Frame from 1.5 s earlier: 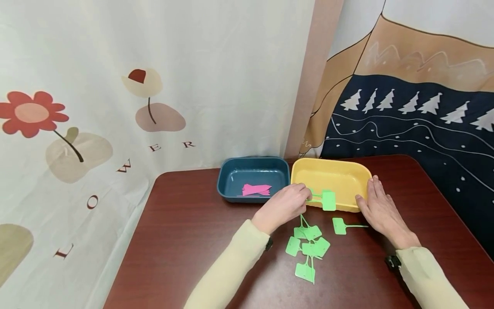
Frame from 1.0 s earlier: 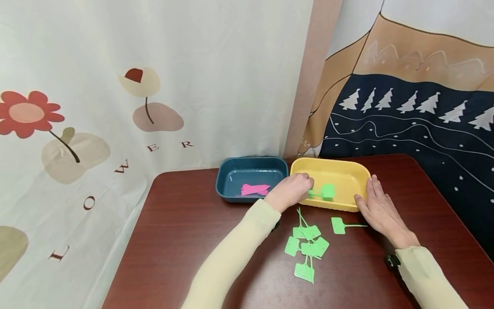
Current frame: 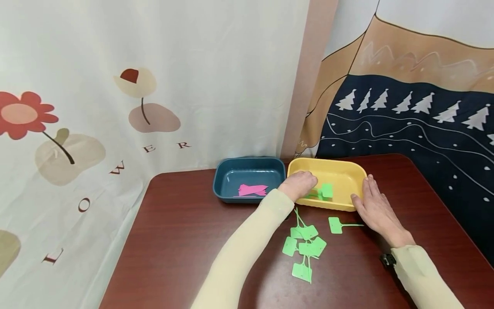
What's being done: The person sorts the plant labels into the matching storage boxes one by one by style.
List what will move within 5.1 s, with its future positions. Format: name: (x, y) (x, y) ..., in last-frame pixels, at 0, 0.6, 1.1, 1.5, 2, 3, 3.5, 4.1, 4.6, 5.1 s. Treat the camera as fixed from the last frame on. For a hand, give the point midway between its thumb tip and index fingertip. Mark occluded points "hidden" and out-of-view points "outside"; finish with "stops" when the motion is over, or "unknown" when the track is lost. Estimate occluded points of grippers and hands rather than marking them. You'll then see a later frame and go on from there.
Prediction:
green T-shaped plant label: (308, 230) (308, 230) (308, 230) (308, 230) (308, 230) (306, 230) (305, 231) (303, 229) (294, 228) (291, 230)
green T-shaped plant label: (297, 230) (297, 230) (297, 230) (297, 230) (297, 230) (298, 233) (299, 234) (299, 233) (292, 233) (288, 236)
left hand: (304, 187) (311, 186) (304, 207) (298, 228) (297, 228) (293, 222) (293, 222) (286, 222) (278, 225) (274, 227)

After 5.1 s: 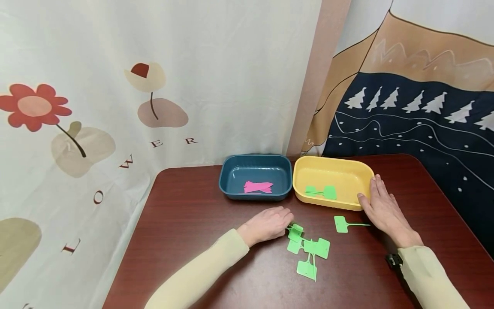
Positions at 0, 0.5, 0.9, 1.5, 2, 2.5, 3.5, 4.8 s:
green T-shaped plant label: (296, 227) (303, 225) (311, 220) (322, 196) (329, 185) (328, 187) (326, 191) (326, 191)
left hand: (280, 225) (285, 221) (293, 216) (312, 193) (314, 185) (310, 189) (319, 192) (285, 231)

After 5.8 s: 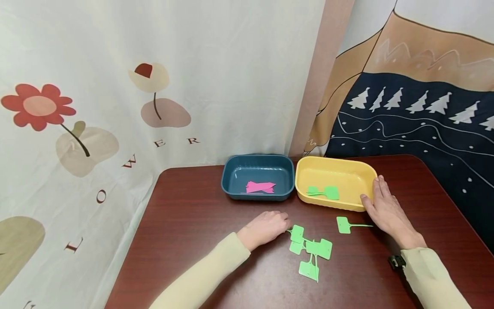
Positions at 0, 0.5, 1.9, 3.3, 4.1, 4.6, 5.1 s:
green T-shaped plant label: (295, 233) (294, 232) (292, 229) (326, 198) (330, 190) stops
left hand: (277, 228) (276, 228) (274, 227) (312, 197) (313, 185) (312, 187) (320, 182)

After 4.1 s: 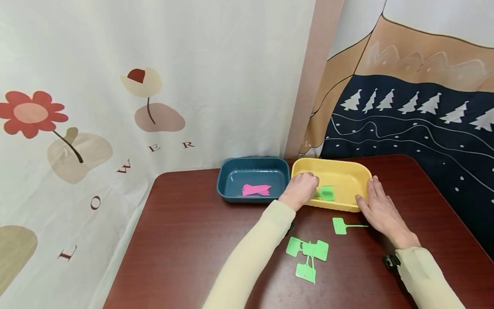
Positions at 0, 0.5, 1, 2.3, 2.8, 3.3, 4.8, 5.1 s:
left hand: (308, 186) (307, 188) (315, 184) (304, 237) (298, 241) (294, 240) stops

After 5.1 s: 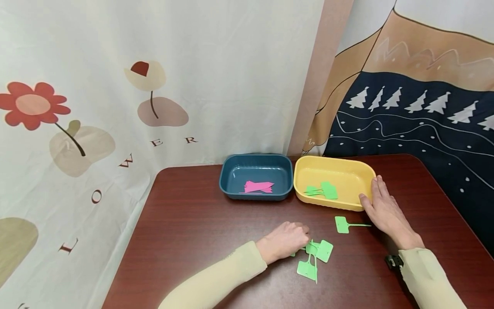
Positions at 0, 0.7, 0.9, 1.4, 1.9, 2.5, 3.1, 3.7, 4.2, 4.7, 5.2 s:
green T-shaped plant label: (322, 249) (326, 237) (328, 231) (336, 206) (336, 188) (333, 184) (328, 189) stops
left hand: (296, 240) (300, 228) (302, 223) (311, 202) (312, 188) (310, 183) (310, 185) (322, 197) (320, 230) (317, 270) (313, 279)

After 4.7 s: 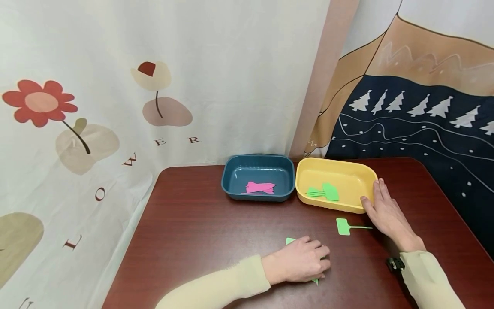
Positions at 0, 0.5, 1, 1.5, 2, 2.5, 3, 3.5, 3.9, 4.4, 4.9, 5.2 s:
green T-shaped plant label: (316, 252) (317, 251) (314, 248) (305, 245) (302, 242) (300, 241) (301, 241) (312, 227) (327, 207) (336, 190) (330, 186) (330, 186)
green T-shaped plant label: (291, 242) (291, 242) (291, 237) (290, 232) (293, 229) (293, 230) stops
left hand: (318, 271) (314, 280) (303, 265) (288, 252) (286, 242) (281, 241) (285, 236) (293, 224) (308, 204) (317, 188) (312, 185) (312, 185)

